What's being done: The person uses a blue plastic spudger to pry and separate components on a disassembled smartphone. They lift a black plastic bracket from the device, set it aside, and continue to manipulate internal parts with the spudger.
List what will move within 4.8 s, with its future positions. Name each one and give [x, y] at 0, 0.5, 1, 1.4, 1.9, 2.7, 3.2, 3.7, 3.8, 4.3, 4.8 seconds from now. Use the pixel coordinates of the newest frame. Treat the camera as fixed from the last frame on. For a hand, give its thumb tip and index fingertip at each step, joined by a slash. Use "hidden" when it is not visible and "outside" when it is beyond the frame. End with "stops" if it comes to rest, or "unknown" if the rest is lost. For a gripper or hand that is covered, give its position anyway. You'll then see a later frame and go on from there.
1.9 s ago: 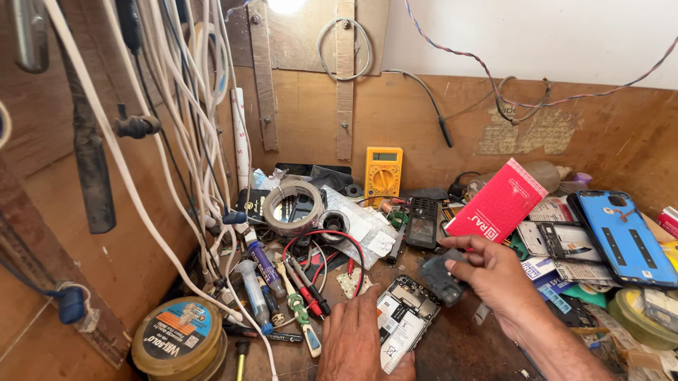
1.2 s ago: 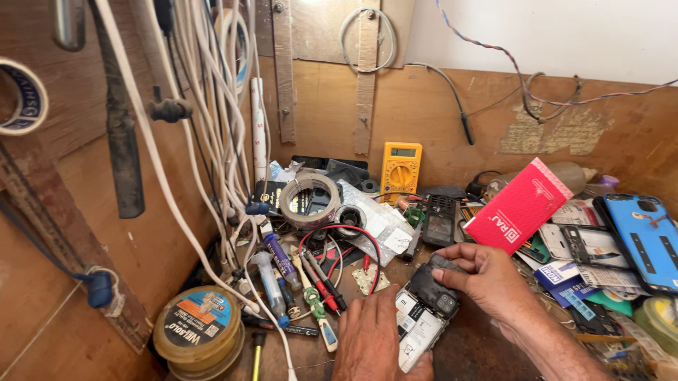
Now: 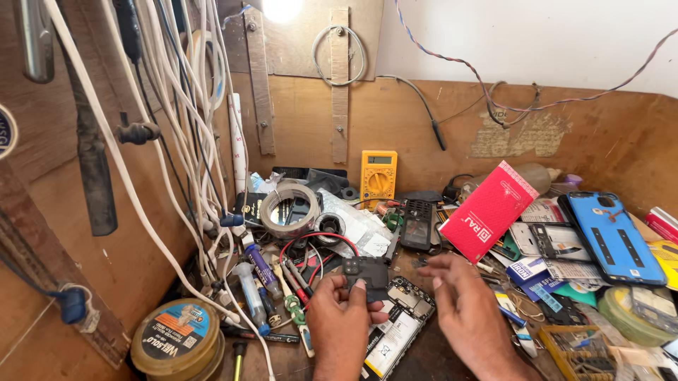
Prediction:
black plastic phone bracket: [366, 278] [373, 282] [394, 289] [384, 291] [396, 288] [408, 300] [405, 301] [408, 303] [408, 303] [409, 304] [398, 304]
left hand: [361, 281]/[357, 280] [369, 286]/[358, 283] [385, 290]/[381, 276] [372, 290]/[367, 272] [383, 287]/[384, 268] [382, 300]/[381, 295] [409, 350]/[373, 287] [412, 356]/[375, 291] [413, 357]/[374, 293] [415, 357]/[375, 290] [415, 358]/[377, 288]
right hand: [439, 280]/[435, 267] [426, 300]/[417, 282] [441, 279]/[437, 270] [420, 292]/[428, 285] [432, 275]/[426, 273] [423, 294]/[425, 289] [424, 293]/[428, 288] [431, 295]/[433, 292] [429, 294]/[432, 290] [433, 295]/[438, 285] [414, 313]/[409, 284]

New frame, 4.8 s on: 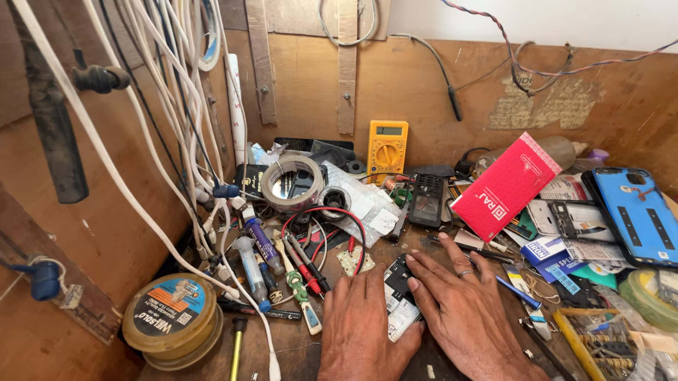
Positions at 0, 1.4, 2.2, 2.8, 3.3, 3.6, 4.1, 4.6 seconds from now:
black plastic phone bracket: [399, 277] [420, 262] [418, 265] [421, 266] [426, 266] [429, 264] [425, 262] [435, 272]
disassembled smartphone with exposed battery: [398, 312] [411, 293] [402, 306] [407, 306] [415, 304] [420, 301] [416, 300] [426, 307]
left hand: [415, 330]/[379, 262] [429, 312]/[384, 240] [407, 237]/[410, 244] [411, 241]/[413, 251] [426, 259]/[428, 248] [427, 256]/[429, 248] [406, 232]/[415, 247] [430, 252]/[424, 255]
right hand: [415, 287]/[411, 258] [437, 259]/[430, 250] [444, 255]/[425, 251] [443, 251]/[432, 261] [452, 254]/[438, 253] [449, 253]/[438, 251] [441, 247]/[433, 252] [442, 251]/[437, 256]

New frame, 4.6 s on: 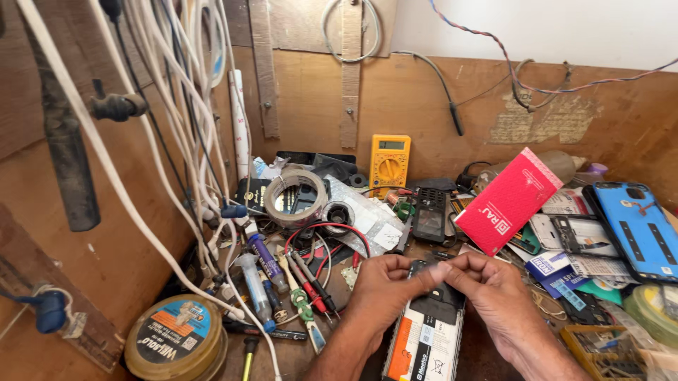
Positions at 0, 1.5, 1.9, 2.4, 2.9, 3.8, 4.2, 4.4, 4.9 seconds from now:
black plastic phone bracket: [436, 291] [429, 295] [426, 293] [418, 292] [418, 294] [419, 294] [421, 294] [422, 294] [426, 295]
disassembled smartphone with exposed battery: [428, 330] [418, 334] [415, 333] [408, 332] [410, 334] [411, 335] [412, 334] stops
left hand: [431, 271]/[425, 273] [429, 287]/[419, 272] [427, 288]/[416, 272] [419, 287]/[411, 276] [419, 290]/[418, 278] [421, 290]/[421, 277] [423, 290]/[422, 276] [424, 292]/[425, 278] [427, 294]/[427, 279]
right hand: [444, 269]/[438, 273] [443, 275]/[448, 285] [442, 275]/[442, 286] [515, 268]/[508, 270] [495, 298]/[504, 299] [494, 312]/[504, 308] [452, 293]/[461, 286] [450, 292]/[461, 288] [443, 270]/[448, 274]

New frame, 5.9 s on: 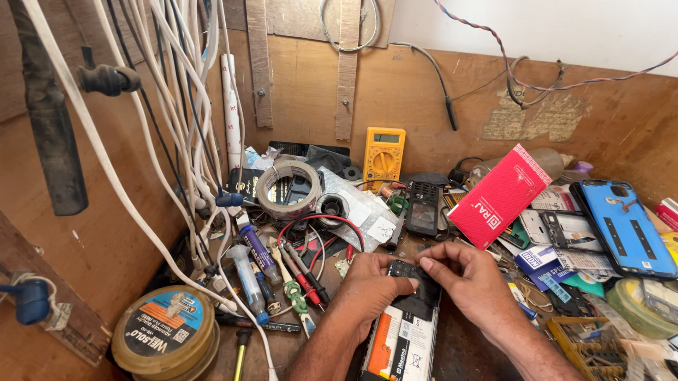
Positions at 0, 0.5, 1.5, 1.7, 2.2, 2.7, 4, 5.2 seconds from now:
blue screwdriver-like spudger: [524, 309] [492, 285] [493, 244] [473, 251] [459, 257] [456, 260] [454, 258] [449, 264]
right hand: [424, 265]/[419, 263] [491, 296]/[507, 288] [477, 239]/[491, 220] [456, 250]/[466, 220] [450, 255]/[457, 228] [452, 255]/[460, 231] [426, 248]/[439, 235] [440, 250]/[447, 244]

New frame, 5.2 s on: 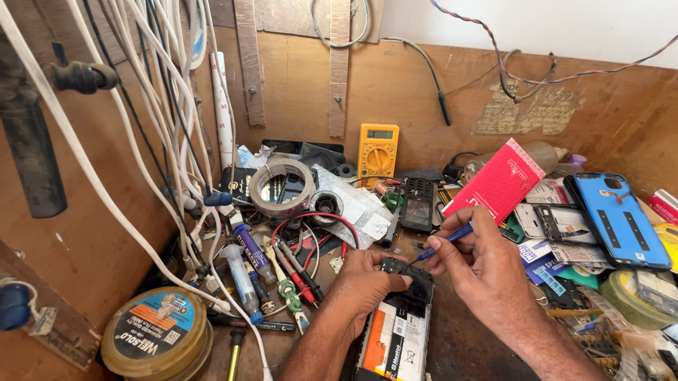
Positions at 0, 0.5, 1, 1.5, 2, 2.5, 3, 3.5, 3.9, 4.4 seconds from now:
blue screwdriver-like spudger: [442, 242] [432, 240] [431, 236] [430, 237] [431, 238] [430, 237] [446, 240] [461, 293] [464, 292] [464, 288]
left hand: [409, 285]/[408, 264] [409, 284]/[406, 264] [407, 285]/[407, 266] [407, 286]/[407, 268] [409, 285]/[407, 266] [408, 287]/[409, 268] [406, 284]/[406, 261] [407, 268]/[404, 248] [411, 274]/[410, 255] [418, 281]/[418, 261]
right hand: [437, 241]/[444, 234] [421, 245]/[428, 233] [414, 238]/[434, 219] [415, 242]/[435, 224] [416, 246]/[425, 224] [414, 243]/[427, 228] [429, 242]/[444, 222] [431, 274]/[429, 278] [432, 278]/[434, 280] [431, 269]/[442, 277]

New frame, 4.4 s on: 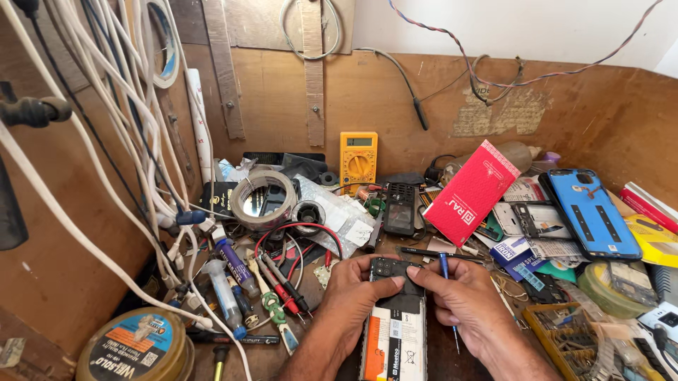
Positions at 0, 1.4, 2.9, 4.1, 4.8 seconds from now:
blue screwdriver-like spudger: [448, 288] [456, 288] [506, 264] [494, 288] [489, 293]
left hand: [401, 283]/[401, 263] [373, 244]/[397, 263] [404, 284]/[399, 263] stops
right hand: [415, 270]/[426, 278] [427, 273]/[436, 277] [481, 270]/[489, 267] [470, 302]/[480, 295] [466, 295]/[479, 291]

